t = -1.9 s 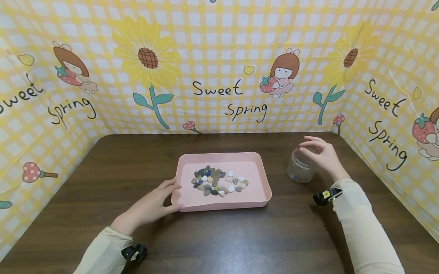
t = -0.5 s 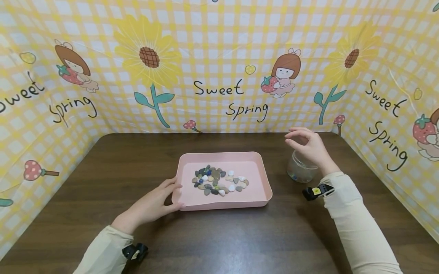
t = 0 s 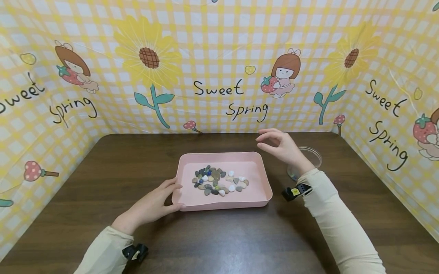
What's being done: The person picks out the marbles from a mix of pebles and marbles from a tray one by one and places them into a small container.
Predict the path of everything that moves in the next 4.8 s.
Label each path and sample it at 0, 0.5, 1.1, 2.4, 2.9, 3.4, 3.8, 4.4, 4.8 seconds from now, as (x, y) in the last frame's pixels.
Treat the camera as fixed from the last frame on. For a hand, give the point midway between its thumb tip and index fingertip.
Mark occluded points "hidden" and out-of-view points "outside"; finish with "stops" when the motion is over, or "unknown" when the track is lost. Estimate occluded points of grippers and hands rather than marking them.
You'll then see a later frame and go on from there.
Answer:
yellow-green glass marble: (216, 187) (216, 187) (216, 187) (216, 187) (214, 187) (214, 179) (217, 173) (223, 168) (230, 164)
right hand: (250, 143) (228, 151) (213, 163) (208, 186) (208, 187) (209, 179) (211, 175) (217, 168) (224, 164)

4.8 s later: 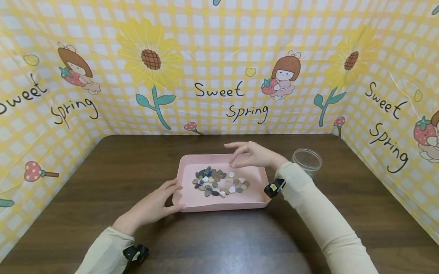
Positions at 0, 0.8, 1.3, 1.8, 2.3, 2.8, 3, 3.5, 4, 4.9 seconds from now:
yellow-green glass marble: (230, 165) (244, 160) (253, 158) (263, 157) (273, 155) (285, 156) (289, 157) (296, 157) (302, 158) hidden
right hand: (224, 165) (237, 160) (246, 158) (256, 157) (267, 155) (278, 156) (282, 157) (289, 158) (295, 159) (297, 161)

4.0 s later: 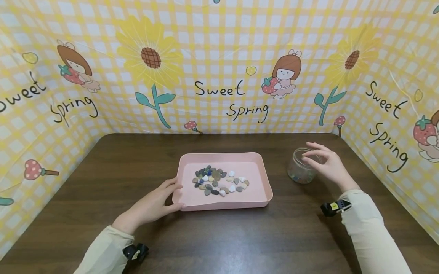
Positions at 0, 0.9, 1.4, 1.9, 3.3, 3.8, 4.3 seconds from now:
right hand: (295, 158) (297, 161) (286, 153) (259, 148) (208, 160) (201, 166) (197, 174)

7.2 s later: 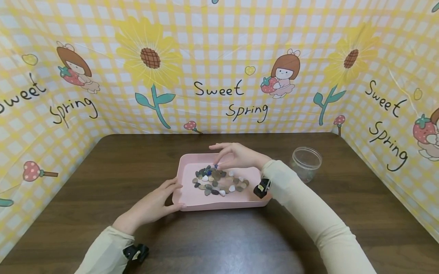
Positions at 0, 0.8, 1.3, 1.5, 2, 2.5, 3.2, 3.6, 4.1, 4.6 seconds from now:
blue glass marble: (216, 165) (226, 162) (235, 159) (238, 159) (246, 158) (260, 153) (282, 151) (293, 152) (302, 155) hidden
right hand: (210, 166) (219, 162) (228, 160) (231, 159) (239, 158) (252, 154) (274, 152) (285, 153) (293, 156) (295, 159)

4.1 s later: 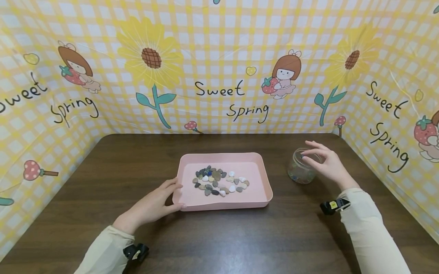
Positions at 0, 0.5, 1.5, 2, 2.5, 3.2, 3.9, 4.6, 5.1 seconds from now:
right hand: (294, 157) (296, 159) (271, 149) (244, 151) (221, 153) (202, 161) (195, 167) (194, 176) (194, 179)

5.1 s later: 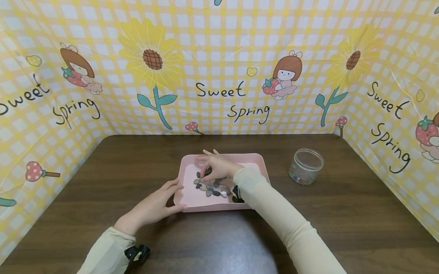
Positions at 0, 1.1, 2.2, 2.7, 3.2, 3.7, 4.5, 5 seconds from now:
green glass marble: (202, 178) (204, 170) (222, 161) (231, 161) (244, 159) (263, 155) (290, 151) (301, 152)
right hand: (195, 179) (198, 170) (215, 161) (224, 161) (238, 160) (255, 156) (282, 152) (293, 153)

